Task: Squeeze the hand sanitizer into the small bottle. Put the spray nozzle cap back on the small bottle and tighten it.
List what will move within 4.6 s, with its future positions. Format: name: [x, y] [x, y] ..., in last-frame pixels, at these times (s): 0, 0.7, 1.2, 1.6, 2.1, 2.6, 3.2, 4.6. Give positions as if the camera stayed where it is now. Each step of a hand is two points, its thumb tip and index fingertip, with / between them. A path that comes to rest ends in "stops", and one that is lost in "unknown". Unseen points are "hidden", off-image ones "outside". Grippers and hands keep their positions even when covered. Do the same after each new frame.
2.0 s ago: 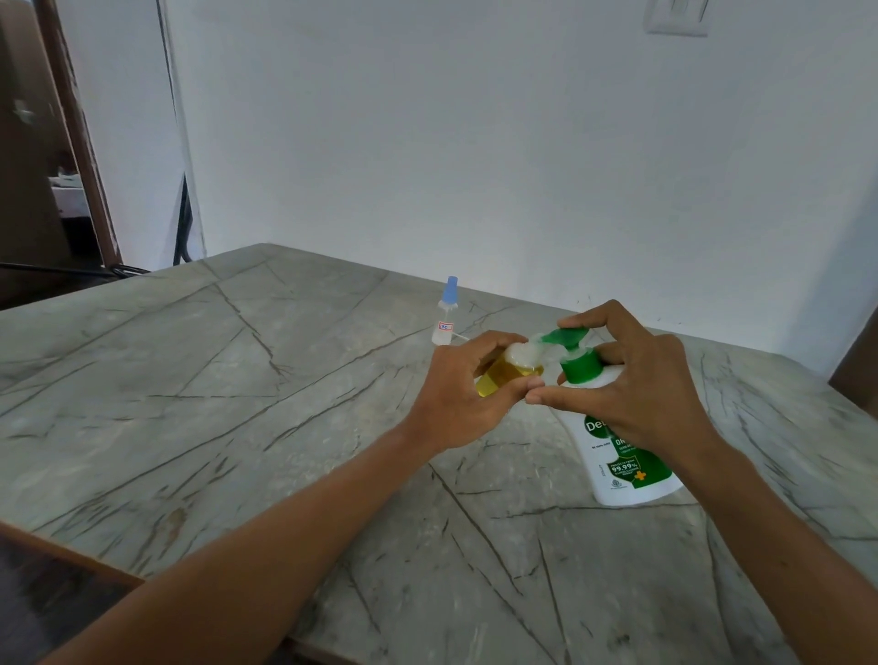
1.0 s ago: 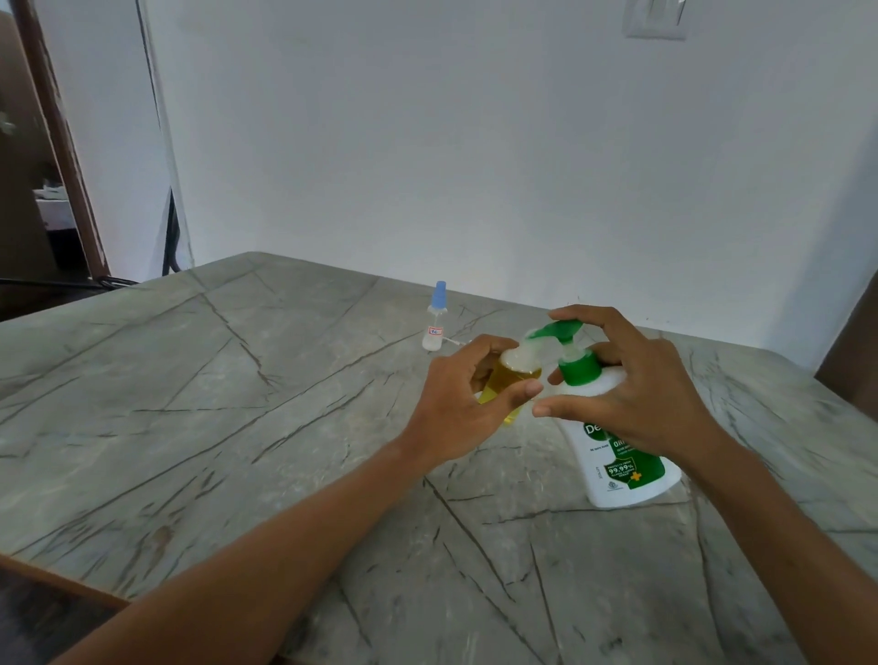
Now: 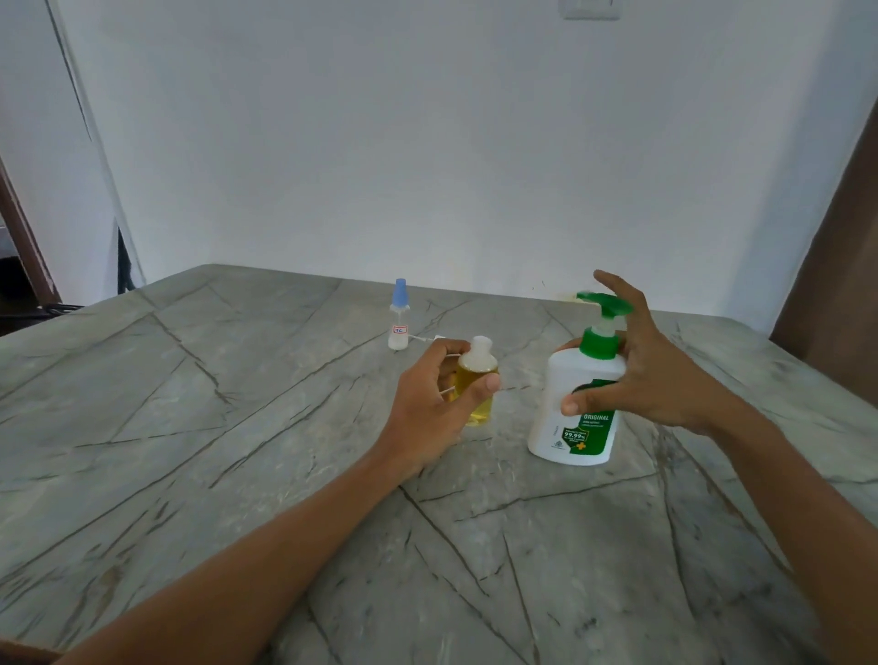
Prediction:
white and green Dettol pump bottle: [579, 398] [578, 325] [557, 336] stops
small bottle of yellow liquid: [475, 381] [474, 381] [474, 383] [461, 373] stops
white spray nozzle cap: [438, 340] [438, 340] [438, 340] [438, 340] [439, 338] [441, 338] [535, 262] [465, 324]
left hand: [502, 375]/[474, 348] [497, 381]/[473, 348] [498, 380]/[474, 350] [482, 367]/[459, 343] [486, 366]/[461, 334] [482, 361]/[457, 331] [486, 367]/[457, 341] [488, 365]/[457, 341]
right hand: [568, 411]/[588, 281] [569, 337]/[591, 308] [592, 312]/[641, 278] [472, 345]/[469, 327] [458, 353]/[439, 341] [451, 344]/[434, 335] [523, 273]/[525, 244] [461, 346]/[463, 320]

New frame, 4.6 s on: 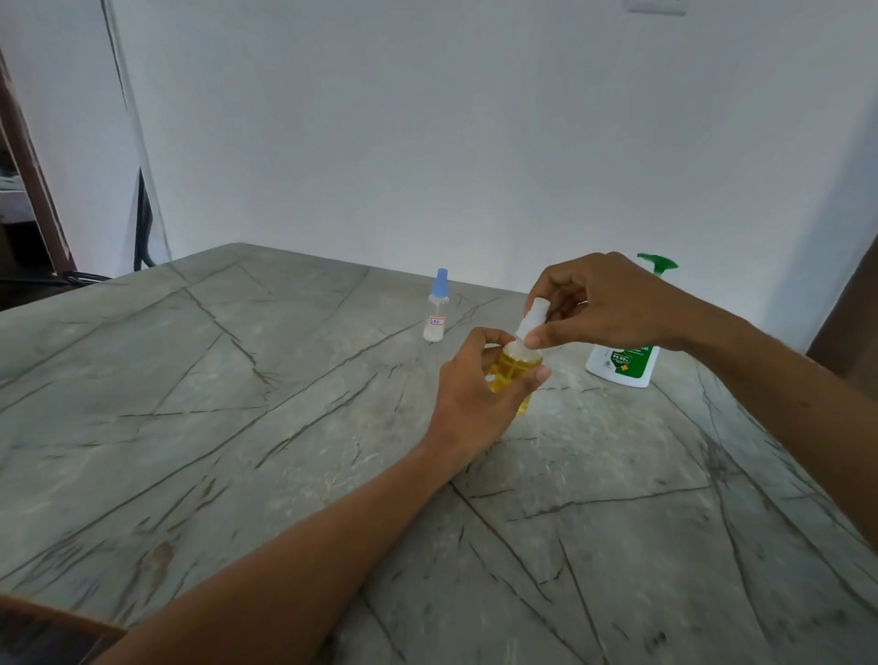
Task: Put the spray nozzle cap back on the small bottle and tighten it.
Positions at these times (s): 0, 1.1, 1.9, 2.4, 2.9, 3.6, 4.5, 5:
small bottle of yellow liquid: [513, 372] [512, 382] [517, 379] [517, 377] [517, 376] [505, 367] [519, 368] [530, 330]
white spray nozzle cap: [532, 319] [535, 324] [532, 325] [530, 323] [530, 320] [515, 308] [519, 316] [539, 289]
left hand: [547, 364]/[512, 336] [553, 373]/[519, 345] [544, 371]/[516, 340] [544, 368]/[518, 339] [542, 366]/[514, 338] [530, 353]/[501, 325] [533, 355]/[511, 323] [482, 339]/[478, 336]
right hand: [524, 342]/[524, 316] [510, 341]/[515, 334] [524, 345]/[508, 321] [524, 336]/[511, 319] [517, 332]/[510, 321] [492, 318]/[509, 319] [500, 380]/[520, 342] [514, 335]/[538, 313]

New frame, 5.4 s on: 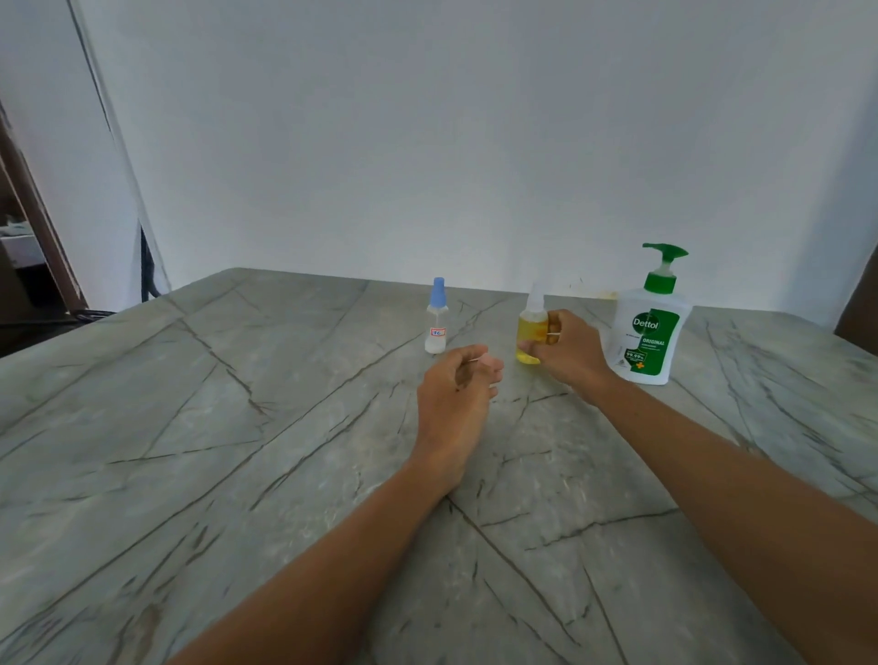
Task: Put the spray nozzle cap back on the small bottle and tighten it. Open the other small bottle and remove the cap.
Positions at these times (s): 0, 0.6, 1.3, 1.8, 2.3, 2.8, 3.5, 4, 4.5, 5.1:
small clear bottle with red label: [436, 330] [436, 330] [438, 327] [455, 332] [533, 327] [535, 295] [540, 322] stops
blue spray nozzle cap: [438, 292] [438, 292] [440, 292] [456, 293] [541, 279] [551, 241] [551, 255] [553, 251] [553, 257] [552, 245]
left hand: [485, 355]/[484, 348] [473, 358]/[473, 345] [457, 315]/[424, 298] [464, 322]/[446, 312] [548, 322]/[524, 304] [554, 286]/[537, 272] [562, 302]/[535, 285] stops
right hand: [518, 342]/[539, 322] [521, 352]/[555, 318] [515, 331]/[532, 303] [517, 324]/[529, 303] [520, 273]/[537, 270] [534, 247]/[536, 248] [536, 287]/[518, 262] [528, 286]/[531, 261] [537, 280]/[540, 270] [527, 272]/[535, 272]

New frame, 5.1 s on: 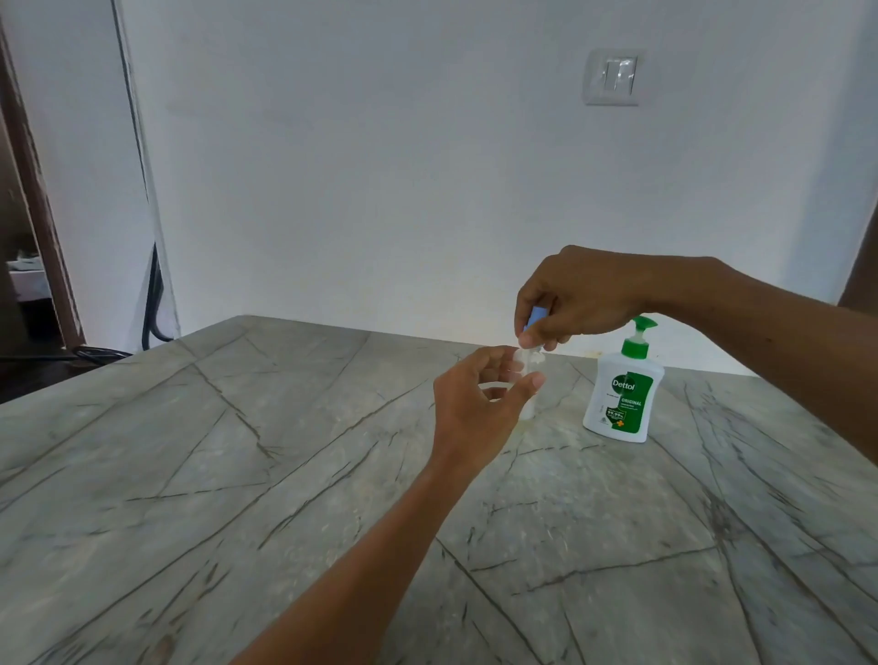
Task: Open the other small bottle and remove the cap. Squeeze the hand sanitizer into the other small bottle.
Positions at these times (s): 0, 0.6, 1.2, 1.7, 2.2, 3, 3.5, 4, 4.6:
small clear bottle with red label: [527, 381] [491, 372] [482, 364] [490, 366] [495, 365] [515, 400] stops
blue spray nozzle cap: [535, 321] [621, 328] hidden hidden [545, 410] [556, 413] stops
left hand: [539, 368]/[517, 350] [501, 368]/[482, 354] [488, 356]/[473, 348] [498, 359]/[483, 349] [502, 360]/[485, 350] [523, 396]/[507, 381] [526, 394]/[514, 378] stops
right hand: [515, 340]/[521, 340] [603, 338]/[601, 326] [573, 415]/[576, 397] [555, 404]/[557, 377] [550, 411]/[550, 383] [618, 379]/[661, 314] [605, 363]/[642, 320] [642, 320]/[639, 317] [644, 323]/[635, 315]

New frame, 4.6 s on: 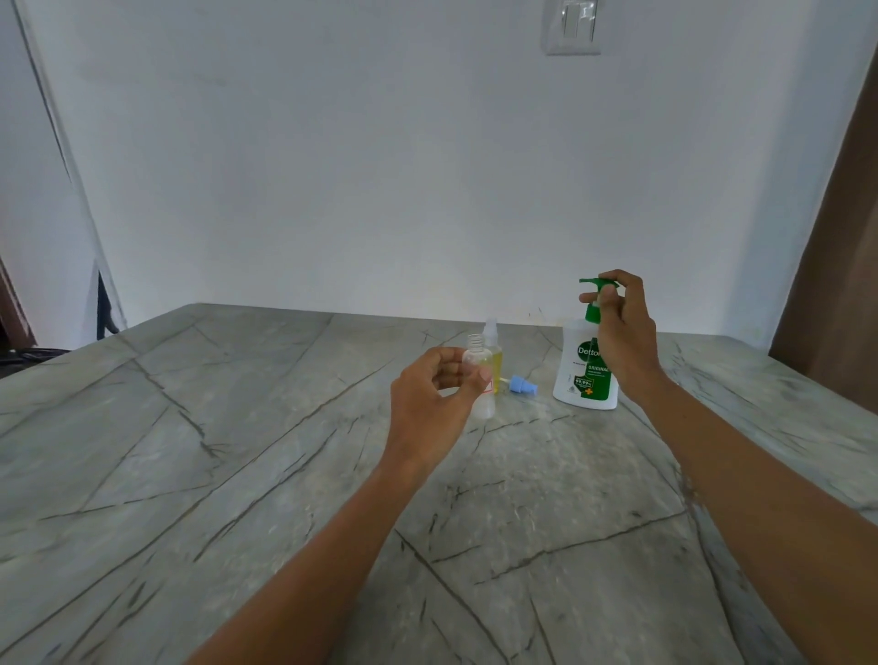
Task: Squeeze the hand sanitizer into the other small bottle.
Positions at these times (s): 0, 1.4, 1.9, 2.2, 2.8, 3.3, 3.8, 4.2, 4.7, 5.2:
white and green Dettol pump bottle: [589, 358] [584, 474] [585, 466] [585, 457] [588, 463] [589, 464] [596, 472] [598, 474] stops
small clear bottle with red label: [479, 376] [467, 415] [457, 401] [458, 396] [456, 398] [454, 403] [457, 406] [454, 407] stops
left hand: [489, 368]/[475, 353] [477, 415]/[467, 388] [474, 407]/[462, 379] [469, 404]/[460, 374] [469, 402]/[458, 369] [467, 405]/[455, 372] [473, 408]/[461, 372] [474, 409]/[461, 373] [484, 419]/[465, 372] [484, 419]/[462, 374]
right hand: [611, 286]/[601, 278] [519, 435]/[561, 325] [503, 437]/[511, 324] [503, 425]/[501, 331] [491, 437]/[489, 348] [490, 448]/[484, 345] [492, 447]/[496, 361] [494, 451]/[495, 361] [500, 459]/[493, 364] [501, 467]/[491, 360]

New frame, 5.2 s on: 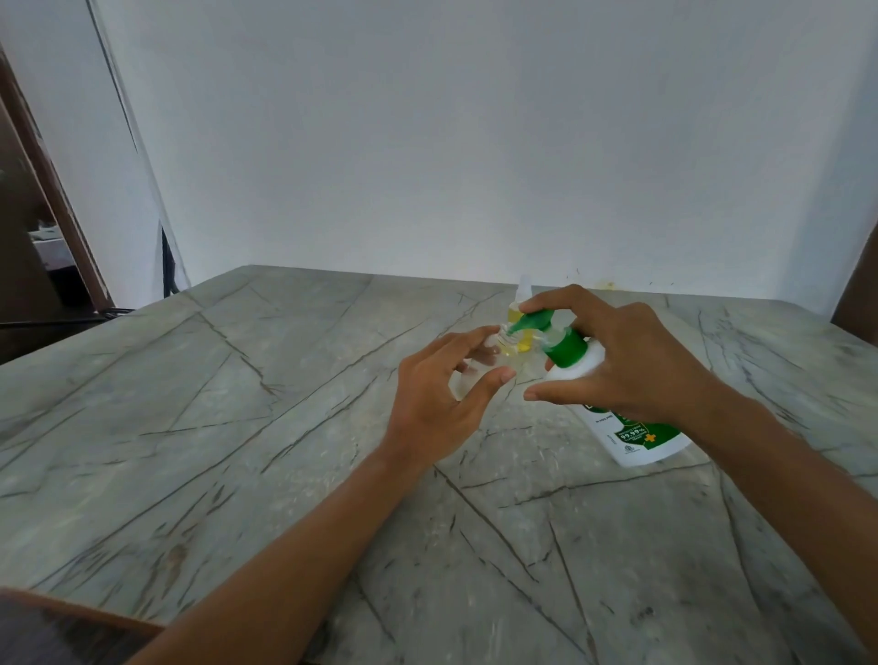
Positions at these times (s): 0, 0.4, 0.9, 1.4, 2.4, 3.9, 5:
right hand: [524, 402]/[519, 305] [527, 403]/[520, 306] [532, 399]/[531, 316] [529, 401]/[526, 311] [531, 402]/[531, 312] [536, 401]/[542, 320] [535, 401]/[536, 314]

